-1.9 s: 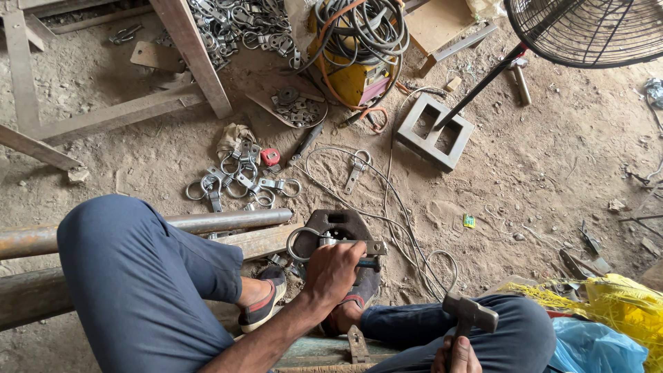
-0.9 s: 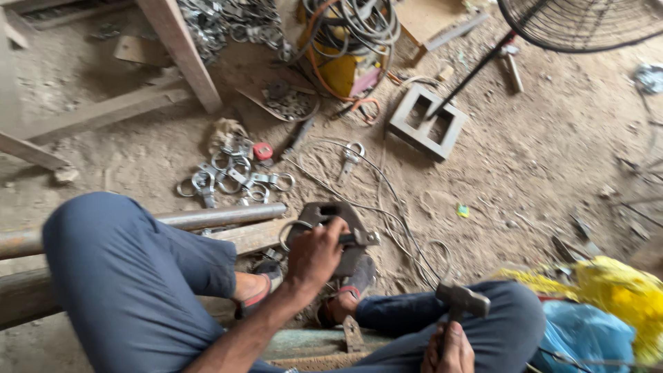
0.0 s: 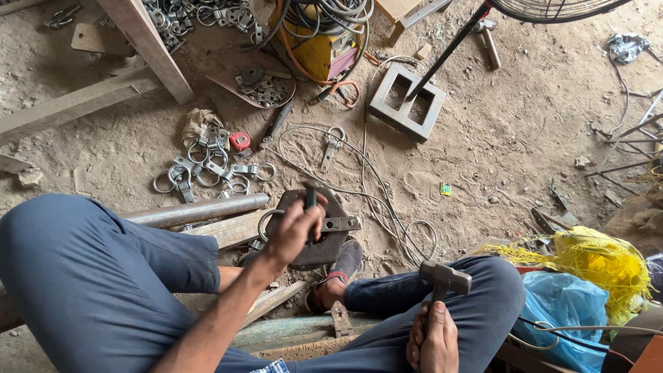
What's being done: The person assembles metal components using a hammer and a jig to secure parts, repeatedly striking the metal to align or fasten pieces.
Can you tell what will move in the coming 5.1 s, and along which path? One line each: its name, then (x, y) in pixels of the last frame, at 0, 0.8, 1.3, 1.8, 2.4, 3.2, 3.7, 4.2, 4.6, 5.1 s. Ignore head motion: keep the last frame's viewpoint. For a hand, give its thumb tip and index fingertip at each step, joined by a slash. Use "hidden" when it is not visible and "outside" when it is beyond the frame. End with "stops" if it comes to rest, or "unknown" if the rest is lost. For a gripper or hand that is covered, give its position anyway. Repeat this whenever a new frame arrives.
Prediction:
black-handled hammer: (437, 299) (438, 299) (437, 298) (437, 301) (390, 262) (612, 260) (420, 289) (429, 303) (430, 301) (411, 277)
steel punch: (311, 207) (319, 217) (321, 219) (330, 221) (344, 224) (350, 221) (335, 211) (315, 210) (326, 213) (338, 211)
metal strap with ring: (319, 224) (311, 223) (312, 223) (306, 224) (299, 228) (296, 228) (289, 231) (293, 230) (304, 224) (303, 224)
left hand: (322, 214)/(328, 212) (333, 223)/(338, 216) (335, 224)/(339, 217) (343, 228)/(344, 219) (348, 230)/(350, 214) (352, 231)/(349, 217) (345, 219)/(343, 211) (335, 214)/(336, 208) (343, 219)/(341, 211) (346, 219)/(345, 214)
right hand: (441, 301)/(419, 310) (442, 300)/(418, 310) (442, 300)/(418, 309) (446, 301)/(420, 312) (383, 272)/(389, 266) (466, 268)/(469, 284) (413, 295)/(405, 305) (432, 307)/(414, 319) (432, 302)/(414, 315) (408, 276)/(395, 287)

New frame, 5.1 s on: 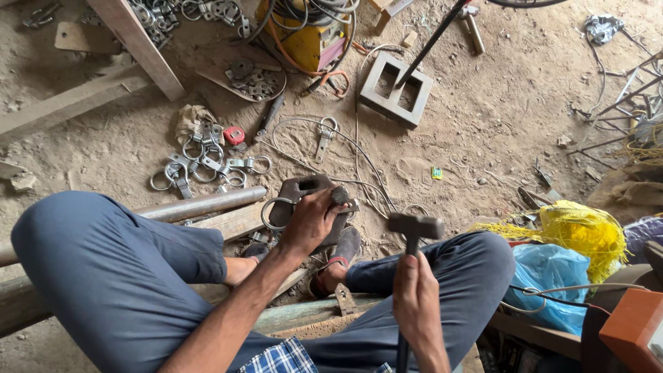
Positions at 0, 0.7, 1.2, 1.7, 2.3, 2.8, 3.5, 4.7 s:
black-handled hammer: (411, 256) (486, 288) (406, 258) (365, 232) (366, 237) (372, 236) stops
steel punch: (338, 198) (345, 201) (315, 174) (266, 174) (256, 174) (241, 185) (245, 184) (317, 211)
metal strap with ring: (306, 210) (292, 212) (303, 217) (303, 217) (303, 226) (304, 218) (307, 219) (315, 212)
left hand: (345, 205)/(344, 201) (348, 209)/(351, 197) (321, 175)/(327, 183) (271, 167)/(282, 176) (267, 170)/(272, 182) (258, 205)/(246, 196) (265, 208)/(247, 203) (331, 213)/(332, 209)
right hand: (409, 255)/(396, 267) (374, 246)/(384, 237) (397, 257)/(388, 265) (337, 230)/(353, 216) (348, 227)/(355, 228) (362, 218)/(363, 226) (358, 217)/(363, 228) (390, 209)/(369, 224)

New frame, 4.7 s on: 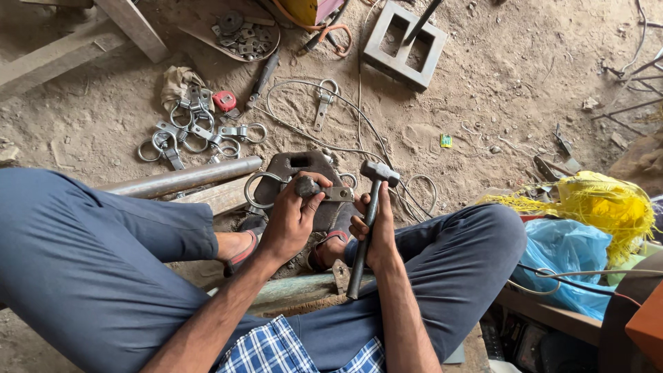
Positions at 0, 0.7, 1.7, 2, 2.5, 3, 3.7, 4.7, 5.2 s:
black-handled hammer: (370, 212) (371, 215) (372, 216) (372, 218) (372, 218) (370, 220) (372, 220) (487, 287) (414, 267)
steel punch: (307, 189) (310, 188) (327, 190) (318, 185) (300, 177) (311, 188) (320, 192) (332, 198) (298, 178)
metal strap with ring: (295, 192) (300, 191) (277, 196) (276, 197) (302, 202) (301, 199) (296, 200) (251, 212) (259, 214)
left hand: (323, 191)/(324, 186) (326, 191)/(327, 187) (335, 198)/(338, 187) (335, 196)/(336, 183) (321, 184)/(319, 178) (329, 195)/(327, 186) (337, 201)/(336, 188) (335, 199)/(340, 186) (317, 187)/(318, 178)
right hand: (390, 185)/(366, 202) (390, 186)/(367, 204) (357, 199)/(366, 210) (358, 199)/(366, 210) (359, 198)/(365, 209) (359, 199)/(361, 205) (366, 196)/(365, 206) (373, 233)/(379, 230) (417, 275)/(396, 283)

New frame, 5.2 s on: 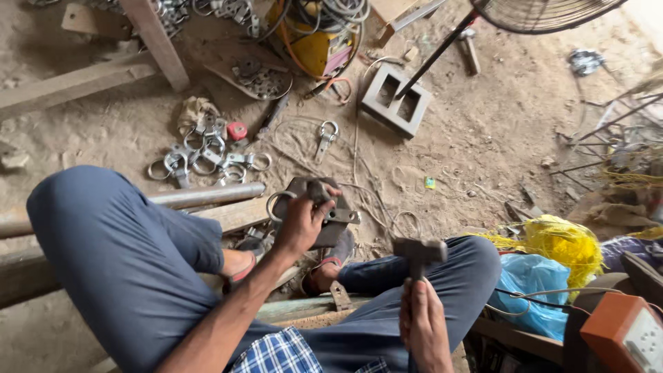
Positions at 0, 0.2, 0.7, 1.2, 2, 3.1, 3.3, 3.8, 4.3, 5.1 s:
black-handled hammer: (417, 277) (428, 292) (422, 284) (422, 286) (411, 270) (407, 259) (415, 283) (416, 279) (398, 262) (363, 220)
steel punch: (319, 194) (317, 198) (327, 202) (333, 203) (341, 207) (336, 195) (319, 191) (326, 200) stops
metal strap with ring: (315, 211) (321, 213) (313, 208) (314, 210) (310, 212) (303, 212) (317, 211) (309, 206) (308, 209) (300, 208)
left hand: (336, 203)/(336, 196) (334, 205)/(333, 195) (342, 209)/(342, 201) (347, 211)/(346, 201) (350, 215)/(350, 207) (344, 203)/(344, 196) (336, 200)/(337, 194) (343, 207)/(343, 198) (345, 211)/(346, 198) (342, 210)/(341, 202)
right hand: (421, 283)/(402, 291) (433, 295)/(412, 302) (428, 286)/(406, 297) (427, 287)/(406, 298) (412, 270)/(397, 283) (409, 265)/(395, 277) (419, 281)/(400, 291) (421, 275)/(401, 284) (397, 260)/(387, 275) (358, 230)/(368, 232)

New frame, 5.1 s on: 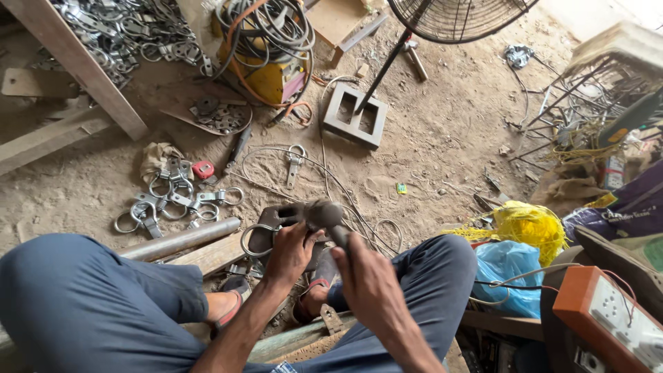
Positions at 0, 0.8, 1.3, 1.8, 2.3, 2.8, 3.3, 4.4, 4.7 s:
black-handled hammer: (341, 239) (368, 282) (357, 250) (348, 247) stops
steel punch: (309, 223) (266, 217) (244, 220) (215, 237) (200, 239) (212, 244) (284, 250) (291, 246) (297, 244)
metal strap with ring: (280, 236) (299, 241) (302, 239) (288, 251) (280, 247) (287, 247) (296, 243) stops
dark hexagonal iron jig block: (287, 234) (287, 234) (289, 245) (286, 252) (285, 246) stops
left hand: (321, 232)/(319, 224) (281, 222)/(286, 228) (257, 204)/(260, 214) (245, 245)/(233, 250) (228, 248)/(214, 247) (240, 251)/(222, 254) (301, 252)/(298, 242) (311, 248)/(305, 240) (316, 245)/(309, 238)
right hand: (337, 250)/(347, 251) (362, 265)/(359, 278) (338, 244)/(350, 249) (333, 241)/(340, 248) (328, 246)/(342, 248) (333, 242)/(344, 248) stops

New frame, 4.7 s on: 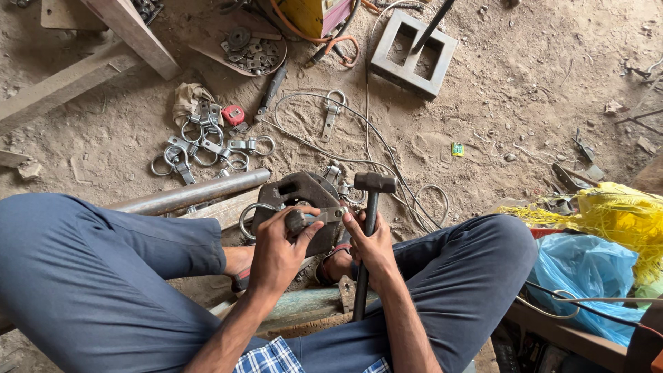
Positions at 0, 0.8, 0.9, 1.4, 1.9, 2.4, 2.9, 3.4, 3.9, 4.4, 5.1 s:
black-handled hammer: (370, 225) (371, 261) (362, 260) (359, 257) (426, 292) (417, 286) (379, 268) (472, 317) (407, 281) stops
steel punch: (300, 221) (319, 222) (321, 222) (327, 221) (286, 213) (300, 212) (318, 215) (330, 216) (330, 215) (291, 205) (305, 215)
metal strap with ring: (300, 217) (279, 223) (280, 222) (280, 224) (286, 225) (291, 219) (282, 220) stops
left hand: (322, 224)/(316, 214) (331, 227)/(331, 219) (331, 228)/(331, 219) (332, 231)/(336, 213) (310, 219)/(309, 210) (323, 217)/(320, 206) (328, 222)/(327, 207) (332, 225)/(332, 205) (328, 218)/(338, 212) (312, 210)/(308, 203) (324, 218)/(321, 204)
right hand: (347, 216)/(361, 224) (364, 267)/(364, 276) (356, 269)/(360, 278) (351, 278)/(370, 254) (430, 302)/(406, 312) (426, 294)/(401, 306) (373, 282)/(376, 285) (376, 256)/(385, 259) (411, 288)/(390, 294) (415, 286)/(394, 296) (406, 285)/(386, 298)

